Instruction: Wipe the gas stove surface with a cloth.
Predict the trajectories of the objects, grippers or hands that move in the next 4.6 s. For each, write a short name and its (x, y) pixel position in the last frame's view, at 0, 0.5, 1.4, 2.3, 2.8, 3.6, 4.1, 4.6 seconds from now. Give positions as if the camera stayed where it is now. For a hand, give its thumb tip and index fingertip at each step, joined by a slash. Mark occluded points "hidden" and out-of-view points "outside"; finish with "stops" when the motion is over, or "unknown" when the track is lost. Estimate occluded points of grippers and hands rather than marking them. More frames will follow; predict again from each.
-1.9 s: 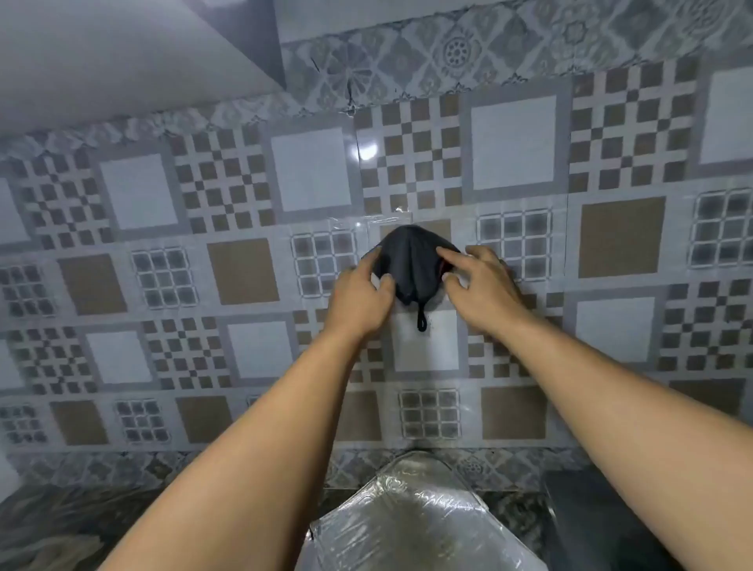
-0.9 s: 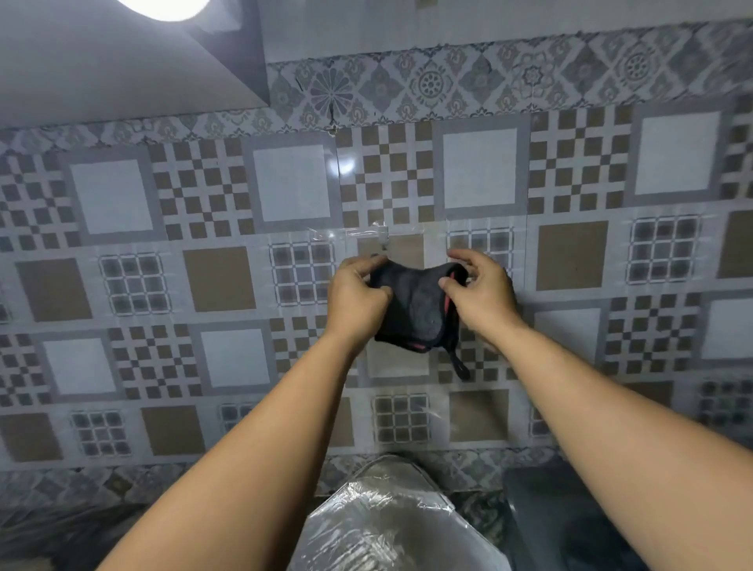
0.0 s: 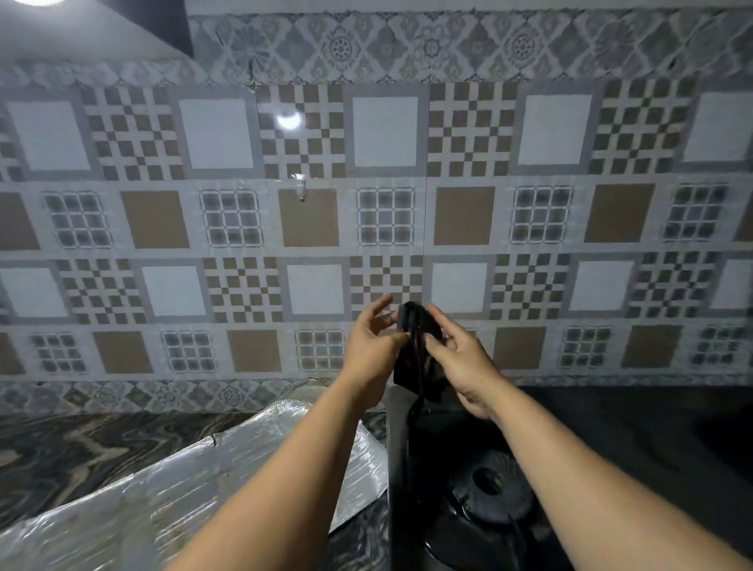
dark gray cloth with hanging loop: (418, 347) (431, 367) (406, 399) (436, 390) (451, 389) (487, 391) (524, 393) (530, 393)
left hand: (407, 341)/(395, 300) (398, 391)/(390, 372) (411, 416)/(401, 405) (422, 400)/(399, 373) (429, 397)/(406, 371) (455, 396)/(440, 372) (466, 398)/(462, 377) (484, 399)/(476, 379)
right hand: (425, 338)/(425, 305) (428, 354)/(419, 334) (400, 395)/(395, 370) (423, 391)/(424, 370) (444, 389)/(438, 367) (483, 390)/(475, 368) (519, 391)/(514, 370) (526, 390)/(522, 368)

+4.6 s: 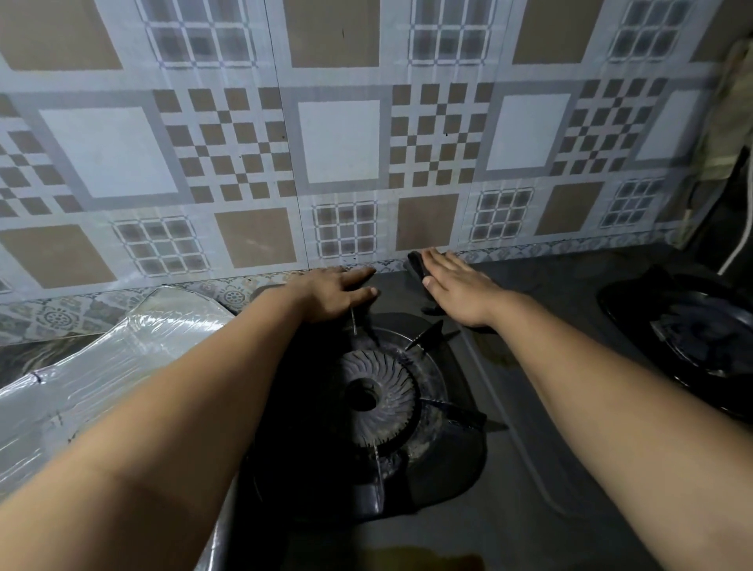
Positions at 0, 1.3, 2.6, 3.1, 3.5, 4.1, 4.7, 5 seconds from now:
dark gray cloth with hanging loop: (432, 278) (539, 271) (474, 325) (532, 280) (577, 253) (625, 248) (535, 266) (494, 291)
left hand: (376, 291)/(372, 267) (381, 289)/(374, 264) (456, 276)/(455, 261) (450, 272)/(451, 254) stops
right hand: (425, 275)/(425, 248) (530, 268)/(546, 247) (460, 321)/(450, 287) (526, 277)/(523, 252) (568, 262)/(585, 231) (601, 263)/(628, 237) (526, 261)/(528, 240) (488, 286)/(483, 259)

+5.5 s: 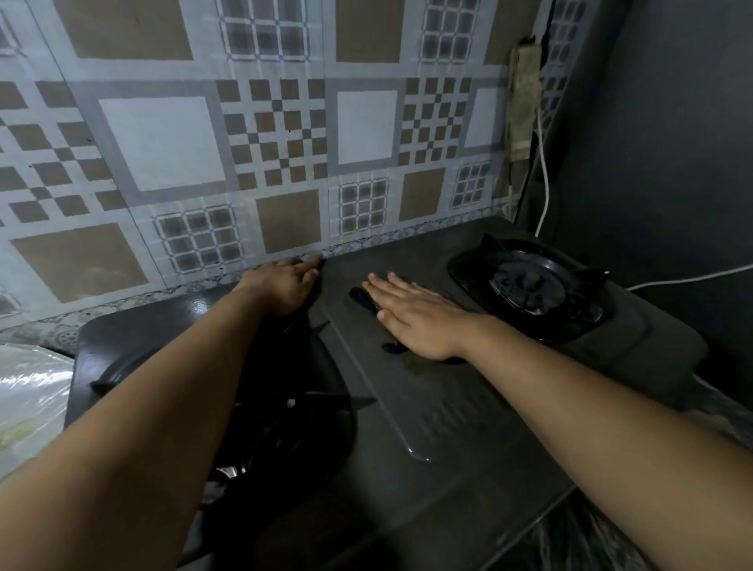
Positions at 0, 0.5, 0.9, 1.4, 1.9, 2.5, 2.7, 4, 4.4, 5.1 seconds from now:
dark gray cloth with hanging loop: (386, 311) (434, 297) (392, 336) (378, 389) (395, 408) (472, 366) (497, 352) (585, 377) (630, 334) (677, 322)
left hand: (317, 268)/(317, 251) (318, 268)/(320, 251) (317, 265)/(319, 249) (359, 281)/(358, 269) (423, 329)/(424, 291) (421, 327)/(426, 295) (422, 329)/(425, 295) (425, 331)/(428, 296) stops
right hand: (379, 309)/(368, 279) (427, 294)/(433, 269) (384, 334)/(383, 298) (374, 390)/(365, 341) (389, 418)/(380, 361) (467, 368)/(459, 327) (492, 357)/(490, 320) (594, 390)/(564, 352) (636, 342)/(617, 314) (686, 323)/(695, 311)

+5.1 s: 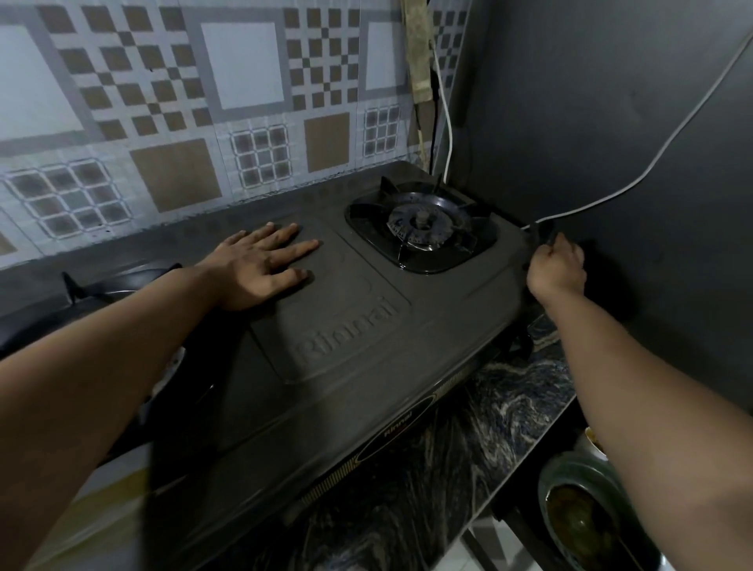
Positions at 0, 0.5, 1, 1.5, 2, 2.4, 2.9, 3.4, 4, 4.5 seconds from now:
dark gray cloth with hanging loop: (546, 246) (511, 279) (411, 301) (413, 297) (403, 308) (358, 351) (221, 438) (102, 518) outside outside
left hand: (306, 270)/(319, 237) (308, 270)/(317, 238) (286, 277)/(295, 253) outside outside/(2, 393) outside/(17, 397) outside/(26, 391) outside/(31, 387) outside/(54, 387) outside/(51, 388)
right hand: (550, 246)/(562, 235) (507, 285)/(513, 260) (406, 307)/(410, 273) (404, 310)/(409, 275) (396, 324)/(397, 286) (350, 371)/(350, 323) (201, 469)/(226, 392) (57, 562)/(118, 456) outside outside

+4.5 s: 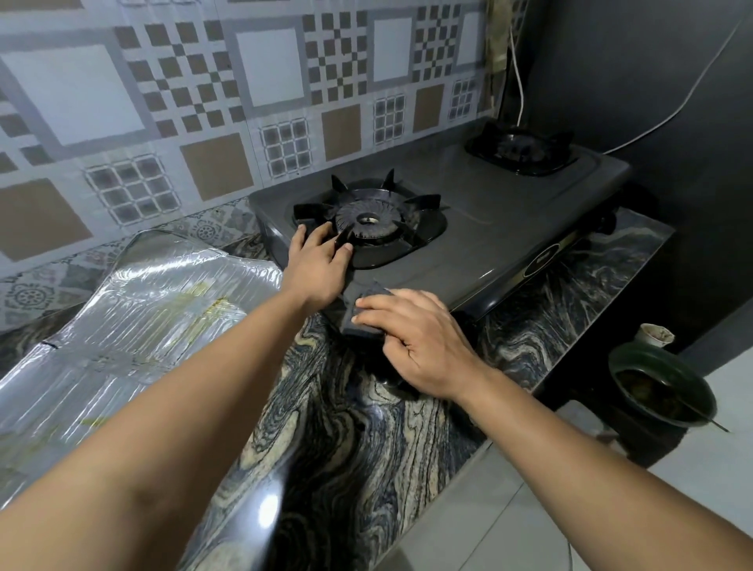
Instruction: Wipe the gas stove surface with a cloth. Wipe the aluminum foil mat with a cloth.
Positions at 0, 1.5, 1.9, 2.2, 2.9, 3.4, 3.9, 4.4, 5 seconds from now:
dark gray cloth with hanging loop: (371, 316) (537, 213) (506, 237) (457, 269) (354, 317) (288, 377) outside outside outside
left hand: (345, 241)/(342, 238) (340, 249)/(343, 240) (348, 243)/(348, 233) (346, 241)/(351, 230) (352, 246)/(341, 229) (220, 379)/(199, 352) outside outside outside
right hand: (391, 332)/(360, 313) (549, 219)/(533, 206) (510, 248)/(500, 231) (461, 282)/(452, 258) (368, 334)/(357, 313) (304, 384)/(276, 359) outside outside outside

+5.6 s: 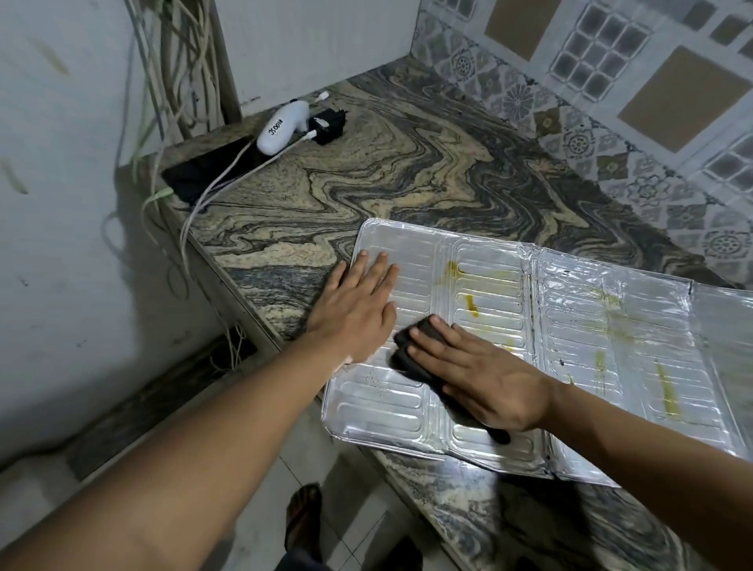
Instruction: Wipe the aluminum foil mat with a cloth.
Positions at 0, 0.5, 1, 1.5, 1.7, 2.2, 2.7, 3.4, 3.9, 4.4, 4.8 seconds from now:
dark gray cloth with hanging loop: (427, 353) (418, 374) (385, 407) (426, 309) (434, 273) (449, 271) (470, 366) (494, 373) (496, 279) (532, 298) (549, 401)
left hand: (393, 296)/(394, 256) (392, 292)/(396, 260) (369, 284)/(398, 256) (392, 280)/(388, 245) (402, 288)/(393, 245) (407, 288)/(399, 245) (402, 289)/(395, 248) (469, 332)/(464, 296) (482, 341)/(466, 294) stops
right hand: (442, 381)/(415, 340) (430, 388)/(405, 346) (402, 409)/(368, 385) (430, 311)/(409, 279) (439, 272)/(426, 244) (460, 275)/(449, 246) (482, 388)/(464, 345) (496, 400)/(475, 348) (493, 282)/(485, 244) (527, 310)/(526, 270) (557, 428)/(538, 379)

